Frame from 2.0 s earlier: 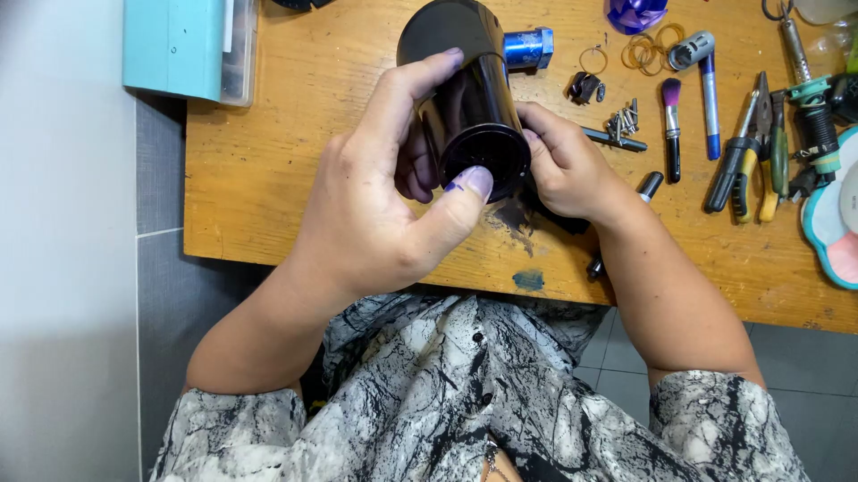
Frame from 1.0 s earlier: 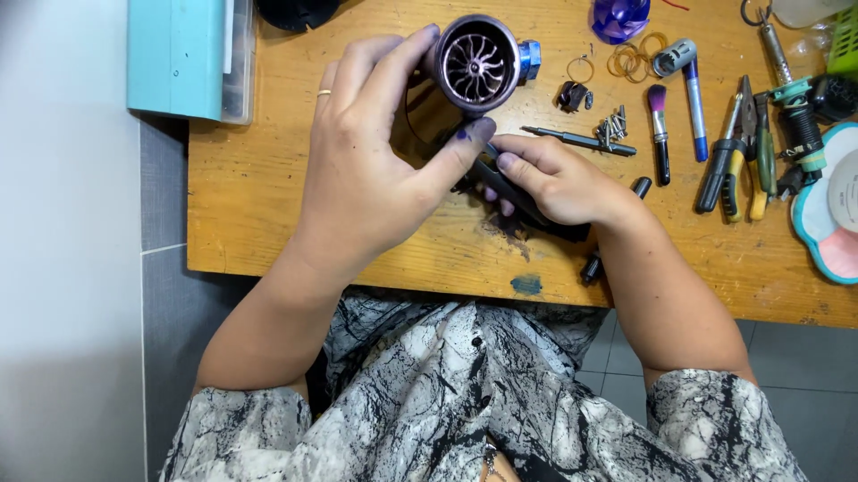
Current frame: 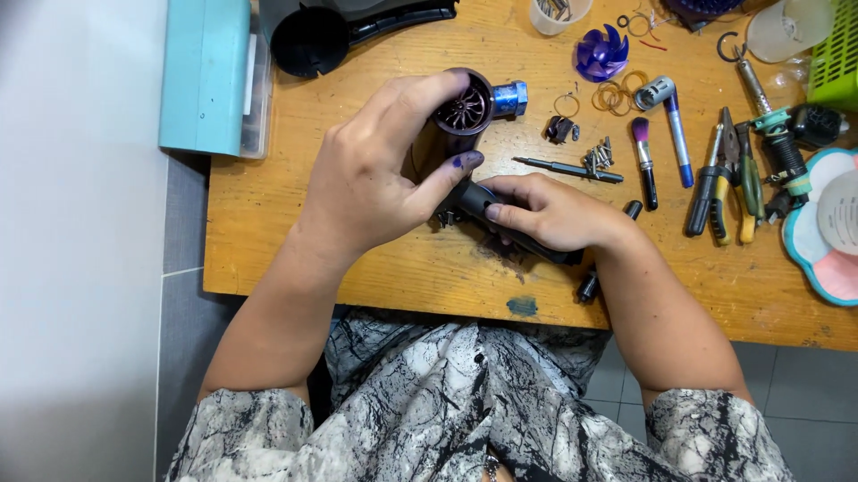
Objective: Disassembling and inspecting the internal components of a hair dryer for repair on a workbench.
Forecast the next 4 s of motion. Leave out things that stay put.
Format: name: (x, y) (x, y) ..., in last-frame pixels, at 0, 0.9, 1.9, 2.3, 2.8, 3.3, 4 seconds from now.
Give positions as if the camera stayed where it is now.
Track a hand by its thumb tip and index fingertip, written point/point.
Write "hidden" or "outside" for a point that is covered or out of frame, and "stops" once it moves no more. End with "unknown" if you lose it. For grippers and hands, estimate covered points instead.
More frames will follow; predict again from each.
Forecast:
black hair dryer body with purple fan: (453, 150) (375, 144) (366, 190) (390, 210) (395, 218) (414, 139) (432, 142)
black switch with red button: hidden (470, 183) (494, 197) (516, 191) (509, 213) (494, 187) (456, 238)
black power cord with plug and ribbed sleeve: (449, 217) (449, 217) (546, 204) (568, 175) (584, 213) (561, 225) (564, 237)
left hand: (469, 152)/(459, 81) (260, 141)/(297, 125) (249, 132)/(304, 146) (323, 143)/(388, 170) (341, 152)/(402, 177) (347, 171)/(390, 178) (474, 254)/(462, 221)
right hand: (487, 212)/(463, 199) (493, 202)/(485, 157) (556, 163)/(552, 152) (589, 118)/(588, 113) (587, 156)/(613, 135) (587, 182)/(591, 150) (590, 202)/(597, 170)

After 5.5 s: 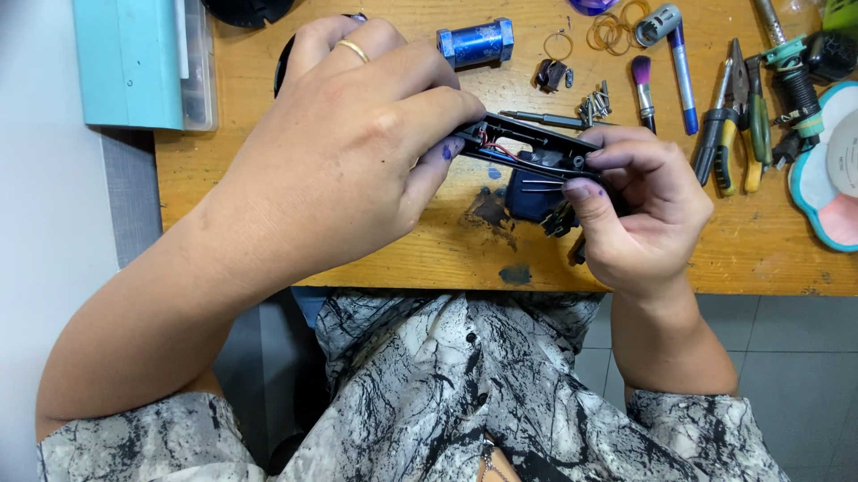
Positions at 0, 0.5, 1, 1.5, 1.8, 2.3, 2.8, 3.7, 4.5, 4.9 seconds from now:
black hair dryer body with purple fan: (499, 137) (525, 144) (532, 141) (533, 138) (432, 125) (418, 119) (494, 133) (504, 136) (497, 132) (503, 141)
black switch with red button: (475, 131) (482, 134) (495, 140) (491, 145) (504, 115) (461, 103) (465, 117) (480, 129) (474, 123) (483, 141)
left hand: (449, 141)/(476, 117) (482, 82)/(457, 129) (487, 117)/(504, 95) (451, 180)/(530, 116) (493, 147)/(513, 104) (454, 130)/(526, 24) (441, 143)/(471, 111) (440, 134)/(472, 125) (451, 119)/(466, 114) (458, 130)/(470, 124)
right hand: (575, 179)/(599, 162) (574, 178)/(595, 161) (576, 173)/(593, 159) (576, 171)/(590, 158) (573, 170)/(588, 158) (574, 170)/(587, 157) (573, 170)/(586, 158) (567, 173)/(581, 158) (568, 174)/(582, 161) (569, 178)/(585, 165)

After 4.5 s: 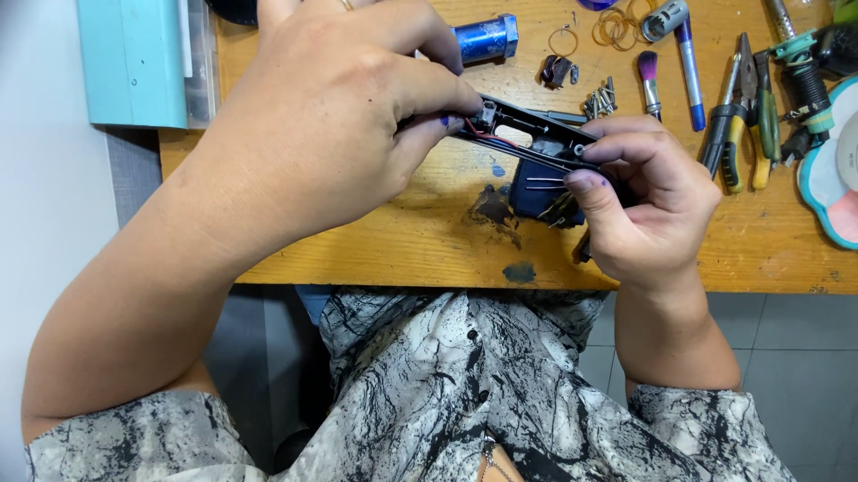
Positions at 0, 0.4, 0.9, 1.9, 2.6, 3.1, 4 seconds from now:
black hair dryer body with purple fan: (503, 127) (509, 136) (500, 131) (386, 94) (353, 167) (336, 200) (425, 137)
black switch with red button: (480, 118) (489, 135) (483, 130) (463, 148) (422, 214) (403, 264) (500, 176)
black power cord with plug and ribbed sleeve: (564, 208) (563, 211) (564, 211) (560, 224) (562, 227) (549, 238) (596, 246)
left hand: (456, 113)/(472, 109) (464, 125)/(475, 119) (444, 135)/(469, 127) (433, 208)/(457, 172) (429, 215)/(455, 187) (400, 273)/(419, 222) (493, 206)/(503, 145)
right hand: (575, 170)/(589, 157) (576, 173)/(592, 161) (574, 176)/(592, 161) (562, 216)/(585, 195) (504, 309)/(530, 282) (483, 335)/(511, 317) (567, 241)/(601, 206)

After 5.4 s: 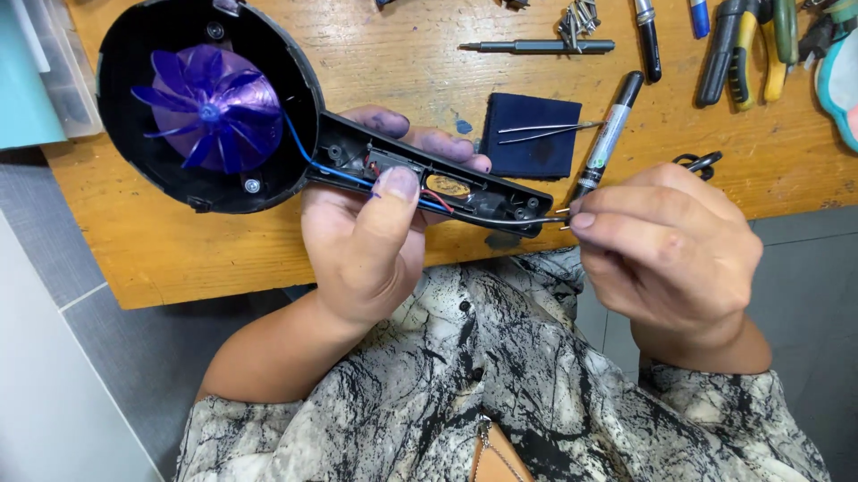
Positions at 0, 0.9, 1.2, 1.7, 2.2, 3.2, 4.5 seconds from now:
black hair dryer body with purple fan: (275, 134) (250, 130) (250, 128) (242, 128) (239, 126) (240, 124) (256, 141)
black switch with red button: (395, 166) (369, 152) (367, 149) (356, 148) (357, 146) (360, 144) (373, 160)
black power cord with plug and ribbed sleeve: (590, 214) (576, 233) (578, 213) (577, 205) (574, 198) (570, 200) (560, 204)
left hand: (406, 175)/(397, 130) (378, 157)/(367, 114) (378, 155)/(367, 112) (366, 155)/(354, 109) (365, 153)/(355, 107) (368, 147)/(359, 106) (381, 165)/(367, 120)
right hand: (576, 219)/(577, 227) (569, 259)/(579, 174) (573, 245)/(575, 172) (600, 216)/(571, 173) (580, 210)/(578, 165) (558, 203)/(570, 174) (562, 212)/(557, 181)

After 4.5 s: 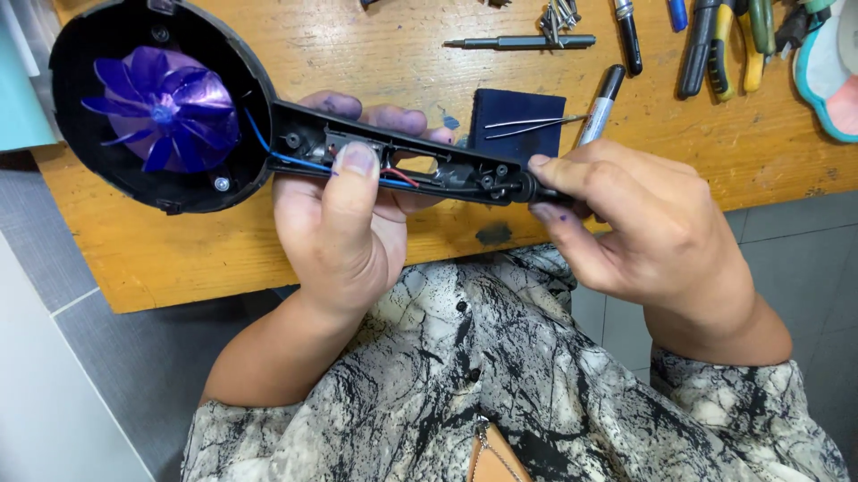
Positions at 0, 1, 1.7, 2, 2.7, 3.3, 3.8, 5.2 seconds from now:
black hair dryer body with purple fan: (239, 127) (211, 232) (215, 235) (218, 208) (198, 163) (217, 137) (206, 120) (207, 124)
black switch with red button: (355, 147) (382, 280) (390, 299) (396, 271) (340, 184) (346, 152) (323, 136) (322, 142)
black power cord with plug and ribbed sleeve: (543, 190) (549, 244) (549, 246) (524, 256) (553, 203) (544, 187) (540, 168) (547, 182)
left hand: (362, 150)/(350, 109) (393, 292)/(366, 251) (400, 308)/(373, 269) (406, 279)/(377, 244) (359, 195)/(326, 150) (357, 157)/(336, 119) (310, 165)/(324, 84) (316, 132)/(346, 83)
right hand: (546, 199)/(538, 166) (528, 269)/(552, 219) (527, 265)/(503, 232) (531, 251)/(507, 237) (553, 283)/(596, 148) (515, 203)/(549, 145) (549, 179)/(552, 143) (529, 189)/(534, 151)

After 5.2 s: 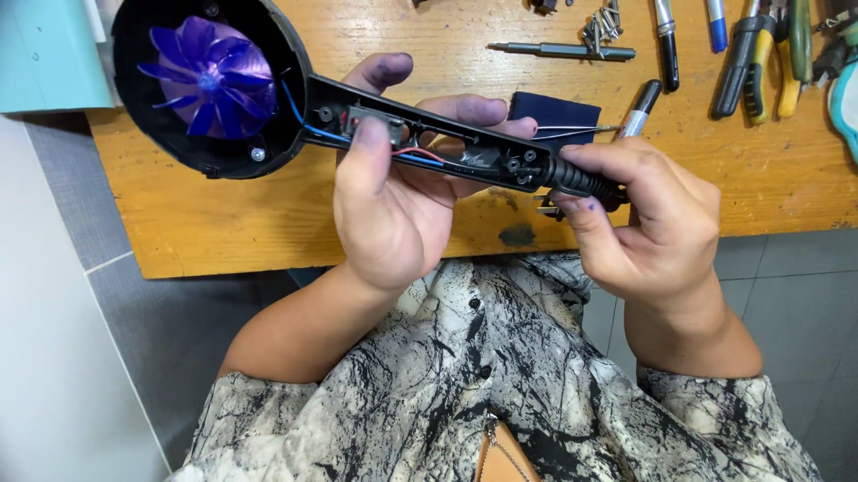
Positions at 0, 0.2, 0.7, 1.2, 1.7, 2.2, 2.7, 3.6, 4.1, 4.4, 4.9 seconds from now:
black hair dryer body with purple fan: (275, 100) (271, 91) (298, 95) (310, 97) (316, 103) (311, 92) (303, 108) (322, 101) (324, 98) (311, 96) (305, 102)
black switch with red button: (377, 127) (373, 122) (392, 128) (402, 121) (414, 123) (410, 120) (402, 139) (413, 138) (417, 137) (408, 133) (400, 136)
black power cord with plug and ribbed sleeve: (585, 185) (582, 188) (614, 203) (609, 194) (593, 212) (591, 211) (593, 204) (602, 224) (797, 185) (606, 217) (602, 212)
left hand: (375, 116)/(404, 73) (395, 121)/(404, 76) (424, 133)/(433, 101) (436, 130)/(442, 91) (441, 134)/(439, 90) (433, 133)/(437, 91) (503, 178)/(530, 117) (522, 175)/(525, 145) (537, 171)/(561, 136) (522, 165)/(511, 140) (520, 165)/(510, 143)
right hand: (566, 190)/(574, 154) (565, 193)/(574, 159) (618, 207)/(624, 171) (629, 197)/(613, 171) (597, 234)/(600, 182) (597, 227)/(592, 188) (610, 216)/(597, 177) (592, 231)/(585, 195) (606, 219)/(566, 196) (588, 229)/(611, 179) (604, 222)/(621, 195)

